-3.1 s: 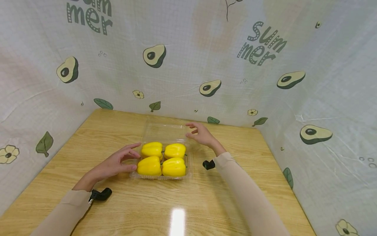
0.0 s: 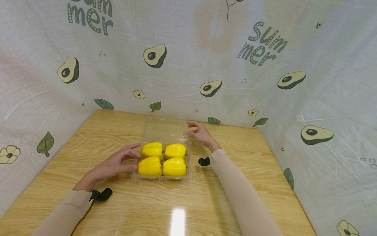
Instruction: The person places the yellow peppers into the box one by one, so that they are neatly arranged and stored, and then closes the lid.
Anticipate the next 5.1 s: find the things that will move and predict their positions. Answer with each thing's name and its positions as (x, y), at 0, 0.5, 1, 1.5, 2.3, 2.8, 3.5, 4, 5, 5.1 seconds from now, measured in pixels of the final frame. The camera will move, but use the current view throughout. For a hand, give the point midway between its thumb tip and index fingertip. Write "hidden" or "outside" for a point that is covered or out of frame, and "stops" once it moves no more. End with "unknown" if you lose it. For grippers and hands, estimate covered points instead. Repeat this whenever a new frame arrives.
right hand: (188, 129) (189, 126) (190, 124) (193, 122) (193, 123) (194, 126) (194, 132) (195, 137) (195, 149) (195, 150)

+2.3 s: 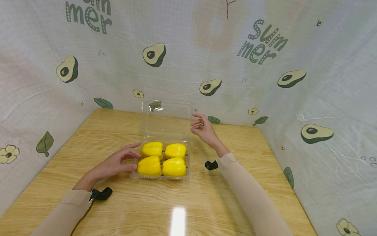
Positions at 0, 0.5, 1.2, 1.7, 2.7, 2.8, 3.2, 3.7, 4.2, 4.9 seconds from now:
clear plastic clamshell box: (164, 145) (164, 146) (164, 147) (164, 149) (163, 155) (163, 155) (163, 156) stops
right hand: (192, 122) (194, 125) (194, 131) (194, 136) (195, 148) (195, 149) (195, 154) (195, 158) (196, 160) (195, 162)

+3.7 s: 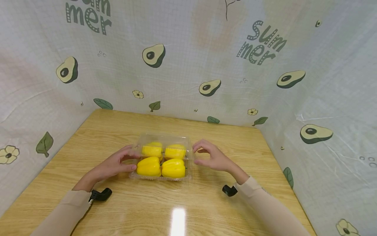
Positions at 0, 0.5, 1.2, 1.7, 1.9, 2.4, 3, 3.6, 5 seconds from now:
left hand: (137, 163) (136, 165) (137, 164) (137, 164) (136, 164) (135, 162) (132, 155) (133, 156) (132, 164)
right hand: (194, 159) (196, 160) (194, 162) (192, 165) (192, 165) (191, 167) (192, 167) (191, 169) (190, 172)

